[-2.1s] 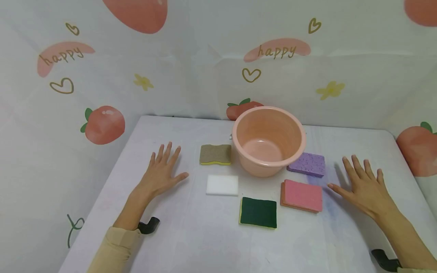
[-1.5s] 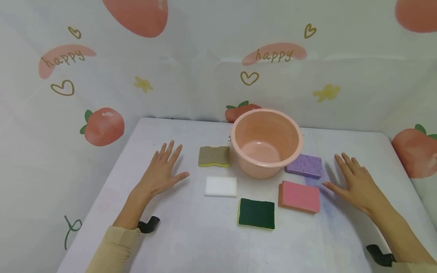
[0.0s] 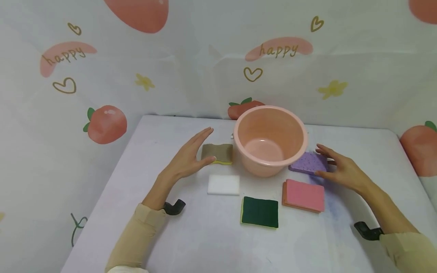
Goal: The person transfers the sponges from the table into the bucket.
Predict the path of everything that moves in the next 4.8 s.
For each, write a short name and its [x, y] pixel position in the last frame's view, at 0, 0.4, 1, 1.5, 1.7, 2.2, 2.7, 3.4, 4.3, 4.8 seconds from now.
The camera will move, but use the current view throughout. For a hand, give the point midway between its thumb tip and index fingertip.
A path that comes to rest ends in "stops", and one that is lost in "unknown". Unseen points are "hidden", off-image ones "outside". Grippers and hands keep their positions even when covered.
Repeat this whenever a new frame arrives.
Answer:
purple sponge: [309, 163] [309, 162] [309, 162] [311, 162] [315, 161] [322, 159] [328, 155] [337, 147] [332, 138] [318, 134]
left hand: [211, 145] [218, 141] [228, 137] [234, 136] [235, 136] [240, 135] [241, 133] stops
right hand: [315, 161] [310, 162] [311, 162] [314, 160] [317, 160] [324, 158] [333, 155] [342, 149] [336, 140] [322, 137]

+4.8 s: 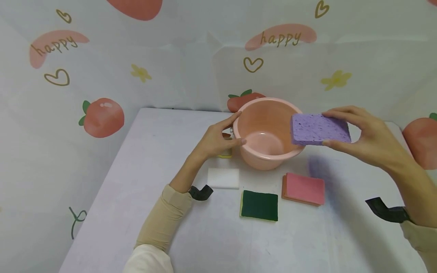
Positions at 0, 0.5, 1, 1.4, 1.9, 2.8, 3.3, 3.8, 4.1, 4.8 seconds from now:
purple sponge: [320, 129] [301, 125] [289, 123] [280, 121] [273, 123] [264, 126] [263, 126] [255, 139] stops
right hand: [324, 131] [305, 127] [293, 124] [284, 121] [274, 123] [265, 126] [264, 126] [266, 124] [268, 122] [285, 122]

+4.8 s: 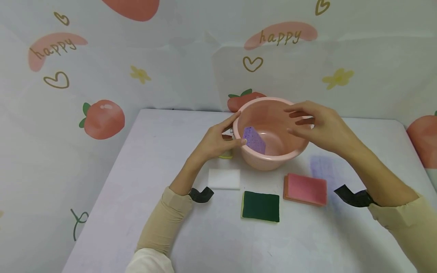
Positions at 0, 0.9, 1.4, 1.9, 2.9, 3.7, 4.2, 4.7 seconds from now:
right hand: [285, 122] [308, 132] [318, 144] [320, 160] [316, 186] [311, 193] stops

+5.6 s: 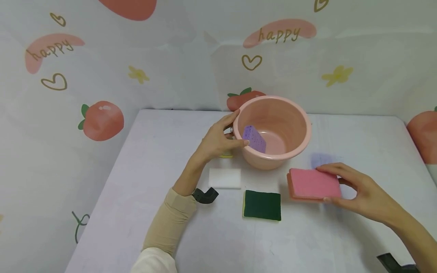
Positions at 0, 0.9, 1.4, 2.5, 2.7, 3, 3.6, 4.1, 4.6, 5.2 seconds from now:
pink and orange sponge: [314, 185] [312, 180] [310, 163] [295, 127] [294, 126] [288, 125] [278, 131] [277, 133] [269, 143] [269, 143]
right hand: [323, 186] [321, 178] [318, 161] [305, 127] [303, 125] [296, 124] [285, 126] [280, 127] [279, 128] [282, 130]

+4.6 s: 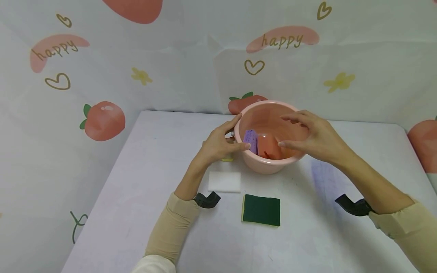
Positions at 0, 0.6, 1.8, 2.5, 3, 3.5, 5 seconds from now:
right hand: [280, 132] [283, 135] [295, 165] [285, 190] [277, 200] [272, 207] [266, 212]

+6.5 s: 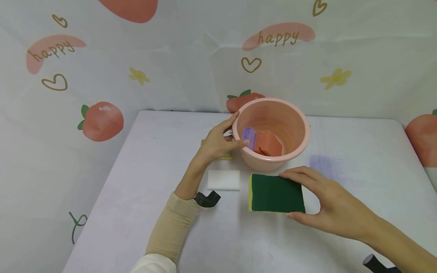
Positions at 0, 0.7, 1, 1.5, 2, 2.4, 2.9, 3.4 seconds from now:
green and yellow sponge: [277, 193] [283, 164] [283, 153] [284, 137] [280, 124] [276, 119] [273, 116] [271, 116]
right hand: [284, 197] [292, 171] [293, 159] [292, 140] [288, 126] [283, 120] [279, 116] [277, 115]

